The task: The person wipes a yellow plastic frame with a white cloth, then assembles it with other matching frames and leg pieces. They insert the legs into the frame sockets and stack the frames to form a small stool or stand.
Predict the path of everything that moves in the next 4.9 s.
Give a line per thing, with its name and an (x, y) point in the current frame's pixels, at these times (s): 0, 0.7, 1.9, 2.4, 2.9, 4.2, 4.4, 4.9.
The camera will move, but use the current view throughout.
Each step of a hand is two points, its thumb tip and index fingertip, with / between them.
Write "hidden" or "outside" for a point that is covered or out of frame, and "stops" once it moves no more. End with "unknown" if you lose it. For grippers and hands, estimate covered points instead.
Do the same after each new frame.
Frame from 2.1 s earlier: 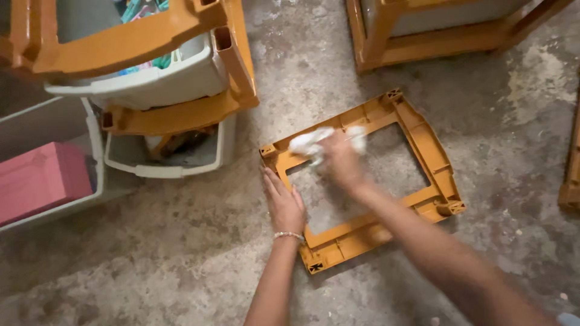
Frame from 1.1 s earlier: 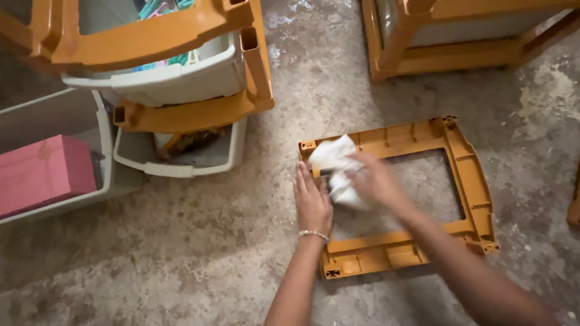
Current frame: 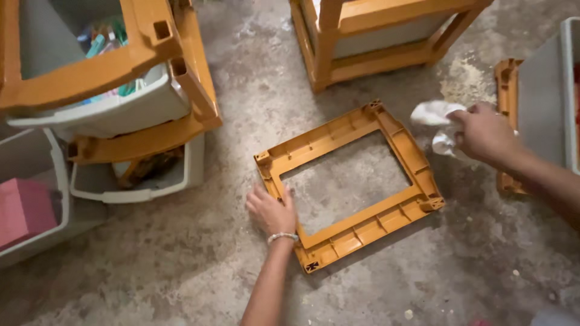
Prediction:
yellow rectangular plastic frame: (348, 186) (382, 143) outside outside outside outside outside outside
white cloth: (440, 125) (482, 133) stops
left hand: (288, 190)/(258, 188) (233, 143)/(269, 146) outside outside outside outside outside outside
right hand: (453, 140)/(451, 116) (500, 98)/(478, 105) outside outside outside outside outside outside

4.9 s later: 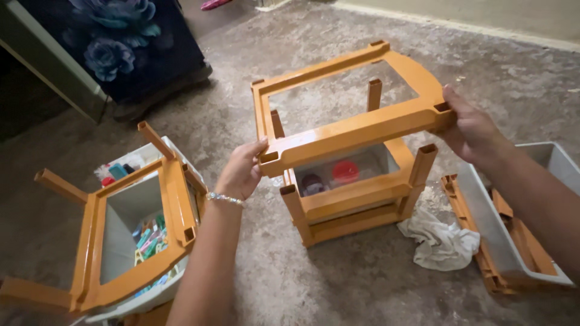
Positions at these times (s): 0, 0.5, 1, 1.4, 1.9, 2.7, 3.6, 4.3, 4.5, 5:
yellow rectangular plastic frame: (349, 107) (345, 117) (343, 119) (343, 120) (344, 119) (343, 121) (342, 123) (344, 121) (344, 120) (337, 119)
yellow plastic stand with gray drawer: (349, 188) (349, 188) (349, 188) (349, 188) (349, 188) (349, 188) (349, 188) (344, 185) (344, 185) (331, 176)
left hand: (264, 137)/(274, 141) (275, 155)/(281, 154) (276, 156)/(282, 155) (281, 158)/(286, 160) (284, 164)/(298, 167) (286, 148)/(275, 167) (285, 151)/(274, 167) (278, 166)/(284, 176) (281, 159)/(289, 163) (355, 187)/(341, 168)
right hand: (451, 88)/(431, 95) (438, 104)/(421, 110) (433, 108)/(418, 114) (434, 112)/(419, 118) (436, 112)/(421, 117) (433, 116)/(421, 121) (407, 111)/(428, 86) (430, 161)/(426, 141) (426, 160)/(417, 150) (381, 190)/(382, 177)

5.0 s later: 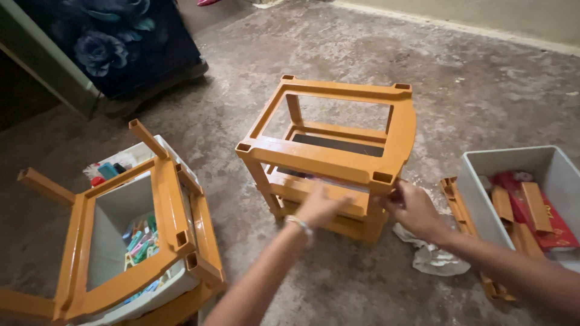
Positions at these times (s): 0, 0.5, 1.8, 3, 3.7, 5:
yellow rectangular plastic frame: (332, 127) (324, 126) (340, 123) (341, 138) (340, 143) (342, 130)
yellow plastic stand with gray drawer: (326, 186) (318, 184) (344, 187) (331, 191) (348, 198) (345, 193)
left hand: (352, 196)/(337, 176) (384, 195)/(375, 191) (298, 200)/(289, 187) (388, 210)/(380, 218) (338, 237)/(343, 223) (273, 173)/(287, 182)
right hand: (378, 200)/(379, 185) (409, 154)/(428, 128) (406, 165)/(416, 154) (403, 169)/(409, 149) (407, 147)/(415, 144) (300, 202)/(282, 177)

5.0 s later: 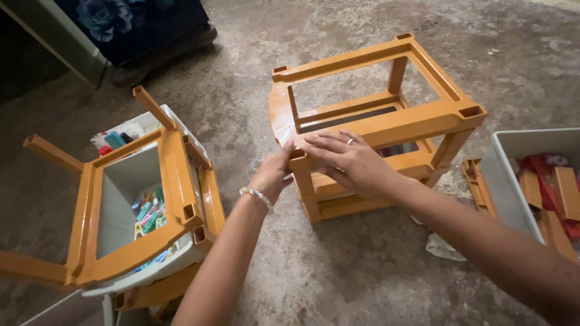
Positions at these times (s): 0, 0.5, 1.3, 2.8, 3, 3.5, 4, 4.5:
yellow rectangular plastic frame: (370, 98) (368, 98) (367, 96) (356, 98) (358, 100) (359, 100) (357, 101) (364, 93)
left hand: (290, 142)/(303, 152) (289, 142)/(300, 146) (302, 142)/(307, 146) (411, 169)/(433, 120) (410, 166)/(433, 120) (419, 176)/(433, 120) (370, 134)/(344, 101) (348, 125)/(320, 140)
right hand: (318, 173)/(301, 144) (310, 181)/(297, 146) (323, 173)/(320, 128) (457, 103)/(456, 84) (453, 99)/(452, 82) (440, 93)/(446, 77) (437, 91)/(444, 76) (427, 96)/(441, 80)

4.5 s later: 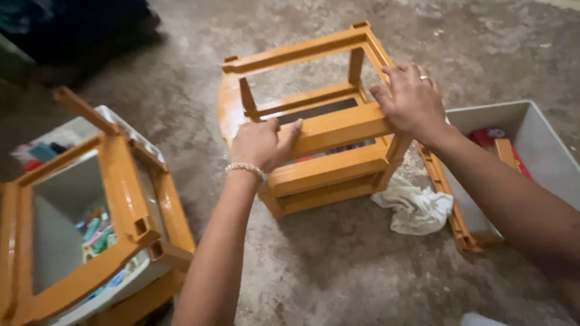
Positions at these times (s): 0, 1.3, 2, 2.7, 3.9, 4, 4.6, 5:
yellow rectangular plastic frame: (313, 89) (308, 98) (308, 100) (310, 93) (305, 95) (303, 93) (302, 95) (303, 102)
yellow plastic stand with gray drawer: (324, 163) (323, 165) (322, 168) (323, 163) (320, 166) (319, 166) (319, 167) (308, 168)
left hand: (299, 124)/(274, 142) (266, 126)/(235, 114) (252, 123)/(221, 116) (241, 135)/(256, 147) (238, 148)/(253, 150) (236, 147)/(249, 146) (237, 151)/(249, 150) (347, 164)/(326, 135)
right hand: (374, 86)/(387, 69) (377, 96)/(397, 67) (374, 96)/(392, 67) (375, 93)/(395, 64) (376, 94)/(394, 67) (373, 92)/(391, 63) (376, 91)/(392, 66) (498, 95)/(511, 76)

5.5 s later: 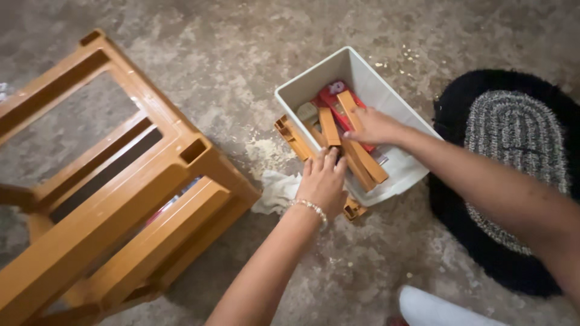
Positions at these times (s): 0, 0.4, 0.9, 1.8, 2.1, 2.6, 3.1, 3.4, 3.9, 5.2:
white cloth: (277, 192) (277, 192) (277, 192) (294, 192) (308, 184) (257, 193) outside outside outside (99, 261)
yellow plastic leg piece: (350, 109) (351, 106) (340, 108) (338, 102) (324, 110) (272, 283) (127, 170) outside outside (86, 131)
left hand: (344, 193)/(343, 157) (354, 174)/(329, 138) (349, 178)/(325, 160) (305, 206)/(300, 188) (313, 187)/(296, 170) (137, 183)/(190, 167) outside outside outside (179, 293)/(165, 271)
right hand: (346, 137)/(355, 109) (335, 148)/(352, 106) (340, 159)/(335, 109) (344, 125)/(350, 89) (331, 130)/(327, 120) (281, 256)/(255, 244) (120, 87)/(128, 127) outside outside (51, 55)/(34, 74)

